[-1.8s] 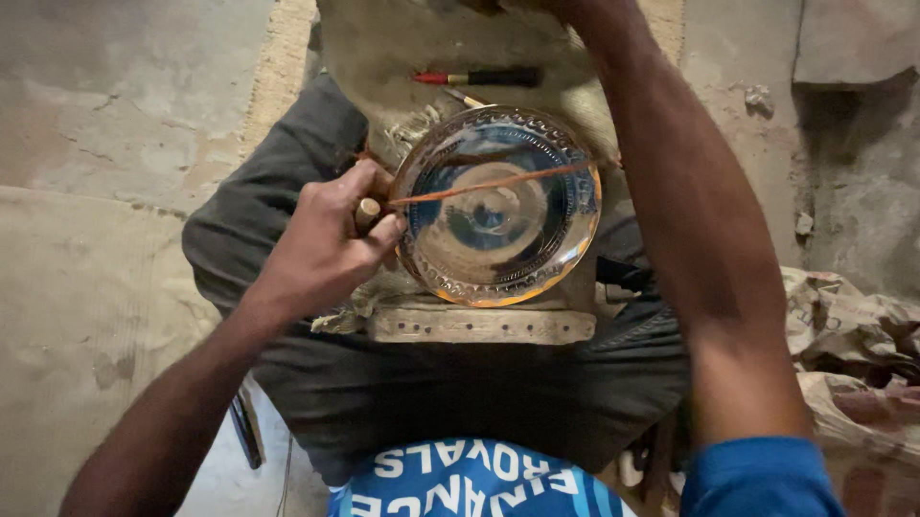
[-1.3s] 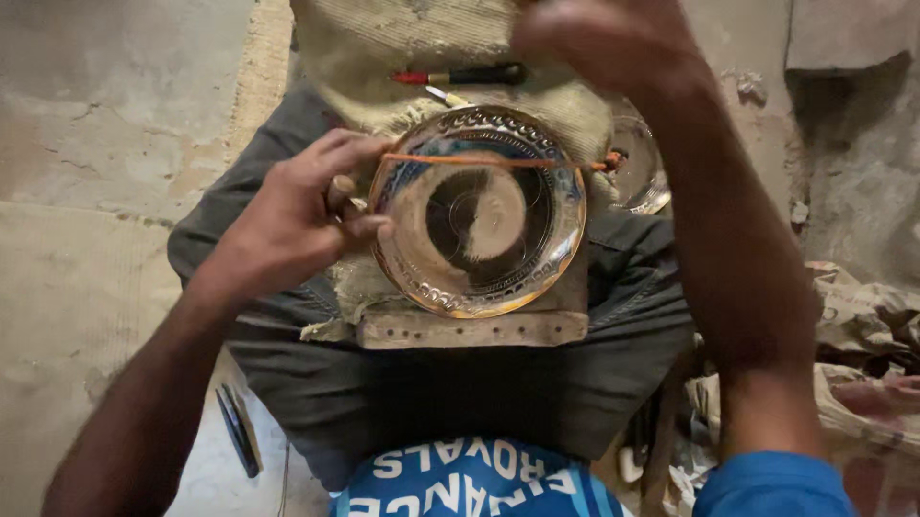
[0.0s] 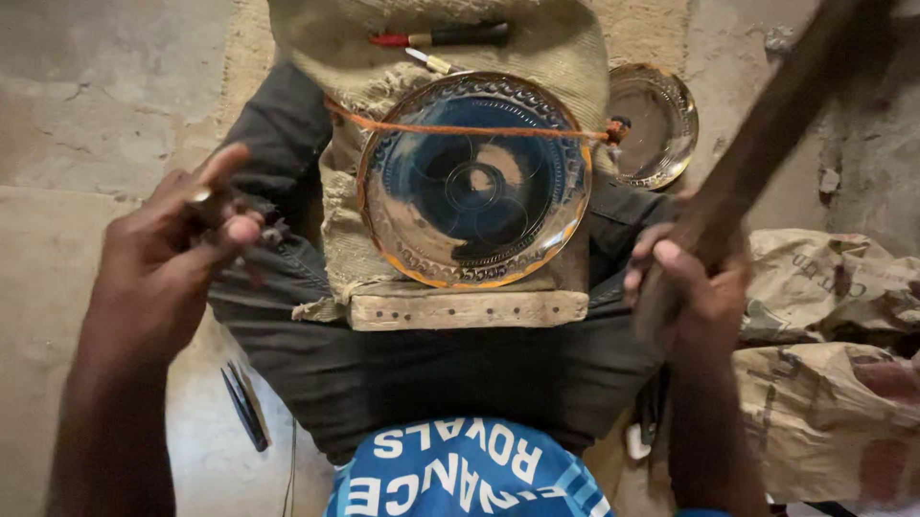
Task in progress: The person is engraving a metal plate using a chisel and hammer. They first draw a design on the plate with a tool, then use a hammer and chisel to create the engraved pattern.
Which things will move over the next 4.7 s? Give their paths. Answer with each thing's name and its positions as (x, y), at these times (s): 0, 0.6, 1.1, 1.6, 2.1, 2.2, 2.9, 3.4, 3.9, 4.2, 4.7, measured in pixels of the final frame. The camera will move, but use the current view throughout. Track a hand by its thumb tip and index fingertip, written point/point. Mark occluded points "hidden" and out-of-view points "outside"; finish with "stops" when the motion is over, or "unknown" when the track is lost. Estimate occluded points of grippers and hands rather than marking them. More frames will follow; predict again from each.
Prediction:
metal chisel: (223, 215) (442, 189) (522, 207) (534, 221) (521, 206) (507, 187) (389, 193) (400, 197) (417, 185) (407, 191) (427, 191)
wooden mallet stick: (755, 158) (649, 234) (709, 250) (654, 252) (633, 203) (707, 143) (476, 93) (461, 108) (472, 90) (494, 102) (581, 60)
left hand: (254, 227)/(238, 169) (453, 242)/(463, 161) (476, 218)/(546, 187) (471, 229)/(543, 207) (470, 217)/(526, 190) (465, 209)/(518, 165) (429, 223)/(387, 185) (429, 221)/(396, 174) (437, 226)/(409, 176) (447, 223)/(409, 187) (457, 222)/(427, 179)
right hand: (667, 258)/(685, 206) (626, 301)/(621, 260) (628, 313)/(651, 295) (626, 296)/(646, 283) (664, 239)/(671, 211) (661, 211)/(696, 172) (637, 98)/(624, 62) (609, 92)/(620, 91) (639, 102)/(626, 57) (647, 105)/(624, 55) (652, 97)/(646, 71)

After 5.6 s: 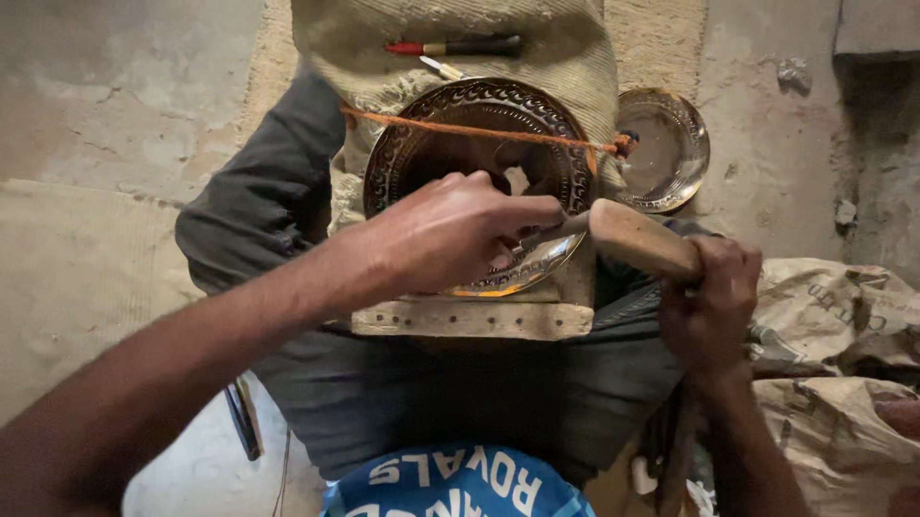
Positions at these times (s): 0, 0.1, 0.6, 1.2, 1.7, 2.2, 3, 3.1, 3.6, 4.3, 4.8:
metal chisel: (549, 233) (558, 233) (560, 229) (531, 211) (560, 268) (536, 220) (445, 186) (433, 206) (406, 210) (479, 202) (572, 198)
wooden mallet stick: (654, 247) (665, 236) (723, 216) (676, 186) (707, 288) (740, 202) (525, 122) (507, 145) (657, 86) (574, 161) (676, 249)
left hand: (502, 248)/(560, 223) (505, 244)/(569, 223) (504, 248)/(561, 221) (494, 245)/(528, 198) (501, 247)/(576, 251) (479, 237)/(533, 218) (448, 233)/(445, 178) (443, 235)/(435, 186) (448, 233)/(396, 183) (464, 229)/(499, 167) (528, 218)/(594, 171)
right hand: (673, 273)/(692, 241) (666, 275)/(691, 247) (663, 253)/(710, 226) (668, 257)/(708, 220) (642, 307)/(685, 288) (656, 249)/(697, 217) (656, 185)/(652, 124) (650, 173)/(640, 114) (619, 138)/(636, 82) (665, 218)/(676, 193) (640, 308)/(683, 280)

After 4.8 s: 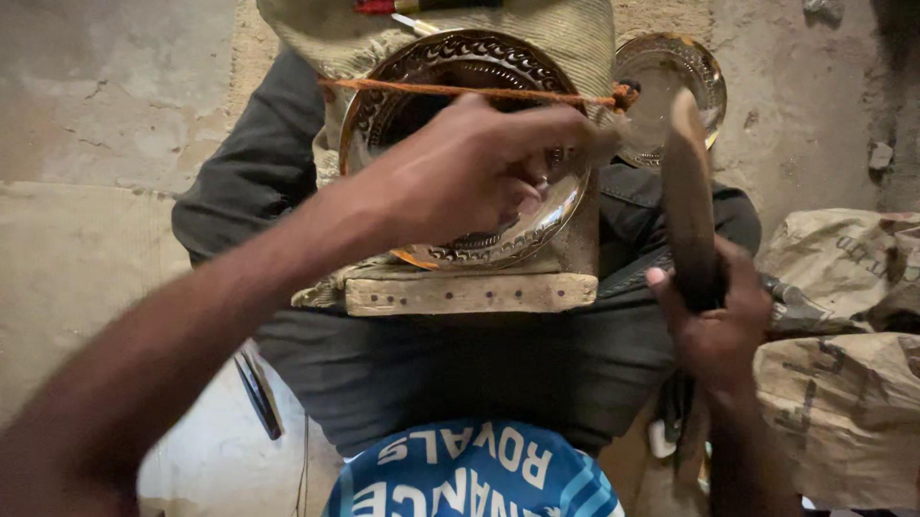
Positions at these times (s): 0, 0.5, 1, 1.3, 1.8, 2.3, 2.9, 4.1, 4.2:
metal chisel: (575, 161) (595, 216) (507, 143) (436, 165) (443, 152) (593, 222) (585, 250) (471, 154) (451, 159)
wooden mallet stick: (691, 208) (758, 277) (670, 126) (493, 43) (499, 56) (732, 266) (733, 310) (519, 73) (656, 31)
left hand: (530, 185)/(598, 131) (534, 211)/(618, 194) (499, 165)/(532, 107) (479, 184)/(443, 167) (481, 177)/(450, 148) (531, 189)/(596, 213) (547, 222)/(567, 230) (481, 186)/(468, 140) (479, 194)/(459, 165)
right hand: (655, 273)/(700, 241) (687, 285)/(734, 269) (778, 154)/(808, 103) (701, 58)/(674, 19) (721, 86)/(704, 36) (679, 254)/(717, 240) (659, 244)/(694, 238) (656, 65)/(647, 25) (635, 65)/(628, 33)

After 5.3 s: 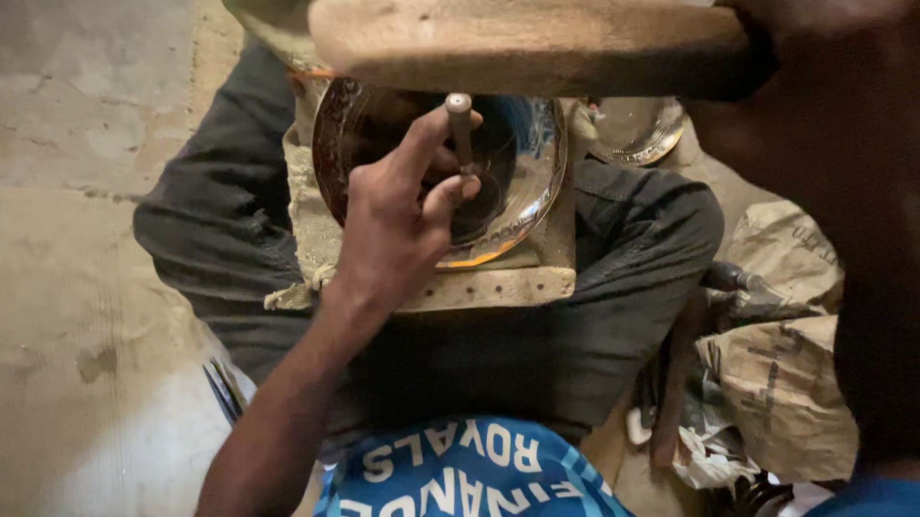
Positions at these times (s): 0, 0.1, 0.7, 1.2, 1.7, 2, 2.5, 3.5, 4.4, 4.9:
metal chisel: (463, 136) (464, 135) (494, 149) (589, 206) (592, 232) (597, 222) (595, 223) (468, 131) (429, 134) (483, 118)
wooden mallet stick: (539, 46) (672, 38) (586, 95) (733, 247) (663, 294) (689, 273) (670, 259) (518, 66) (419, 40) (648, 70)
left hand: (468, 176)/(465, 107) (466, 173)/(463, 104) (479, 167)/(516, 107) (502, 191)/(584, 198) (534, 204)/(598, 230) (542, 183)/(592, 212) (541, 180)/(605, 209) (472, 155)/(471, 100) (457, 163)/(433, 125) (478, 156)/(484, 100)
right hand: (671, 60)/(703, 32) (676, 73)/(705, 50) (670, 159)/(709, 131) (649, 296)/(680, 288) (598, 333)/(631, 327) (613, 315)/(656, 307) (619, 298)/(660, 274) (679, 115)/(693, 33) (643, 87)/(658, 49) (690, 127)/(697, 77)

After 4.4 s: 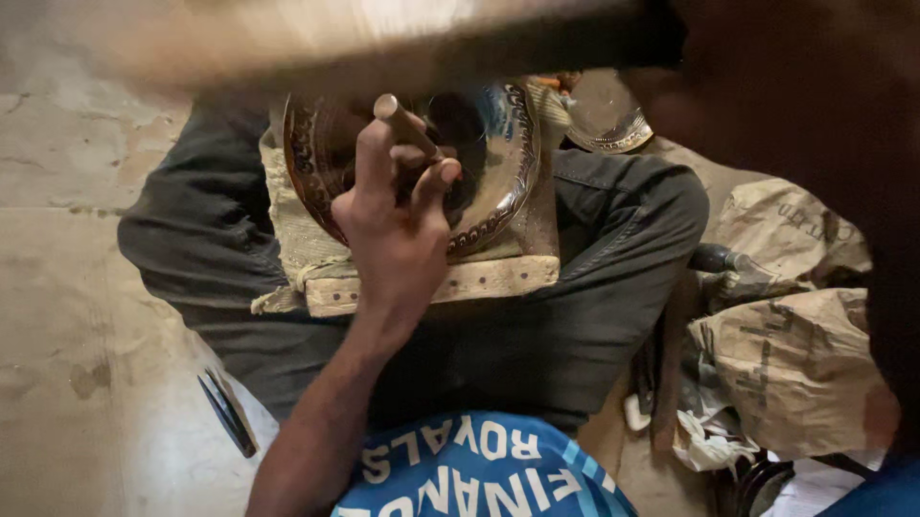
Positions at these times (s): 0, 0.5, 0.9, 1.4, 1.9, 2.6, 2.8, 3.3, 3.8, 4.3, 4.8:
metal chisel: (411, 132) (464, 113) (556, 155) (573, 242) (566, 249) (425, 141) (444, 130) (431, 143) (415, 182) (408, 153) (480, 148)
wooden mallet stick: (395, 39) (625, 56) (704, 117) (720, 317) (662, 306) (647, 79) (571, 46) (480, 54) (448, 106) (535, 27) (559, 78)
left hand: (441, 160)/(414, 123) (462, 152)/(463, 95) (490, 159)/(578, 134) (526, 197)/(588, 228) (527, 218)/(601, 242) (455, 180)/(431, 120) (458, 168)/(439, 98) (458, 164)/(417, 114) (451, 177)/(393, 153) (457, 176)/(392, 123) (483, 167)/(495, 95)
right hand: (620, 73)/(633, 35) (670, 110)/(673, 60) (640, 198)/(679, 199) (620, 247)/(650, 244) (614, 256)/(642, 250) (646, 147)/(681, 117) (663, 76)/(680, 52) (633, 37)/(630, 22) (638, 44)/(633, 14) (672, 61)/(657, 12) (680, 118)/(700, 65)

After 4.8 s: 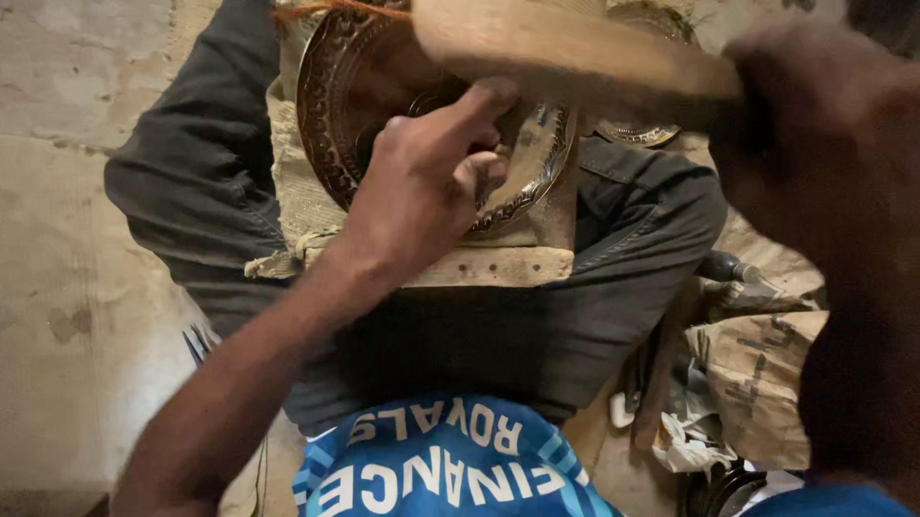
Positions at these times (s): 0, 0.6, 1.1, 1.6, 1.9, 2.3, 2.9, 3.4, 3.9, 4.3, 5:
metal chisel: (499, 126) (565, 137) (587, 199) (583, 225) (461, 20) (518, 72) (560, 170) (546, 123) (446, 100) (414, 100) (465, 98)
wooden mallet stick: (589, 60) (761, 135) (788, 249) (658, 244) (741, 75) (598, 88) (702, 176) (734, 102) (541, 48) (471, 34) (641, 72)
left hand: (499, 147)/(523, 71) (509, 153)/(583, 111) (511, 176)/(590, 177) (537, 182)/(605, 198) (470, 89)/(488, 4) (484, 120)/(529, 40) (488, 167)/(589, 141) (482, 136)/(552, 106) (435, 122)/(464, 46) (441, 142)/(407, 69) (431, 141)/(453, 66)
right hand: (709, 118)/(741, 63) (668, 206)/(715, 184) (657, 241)/(708, 228) (632, 234)/(675, 226) (612, 160)/(663, 129) (558, 183)/(600, 155) (629, 211)/(677, 189) (639, 173)/(679, 142) (688, 100)/(697, 56) (678, 91)/(665, 23) (671, 126)/(699, 72)

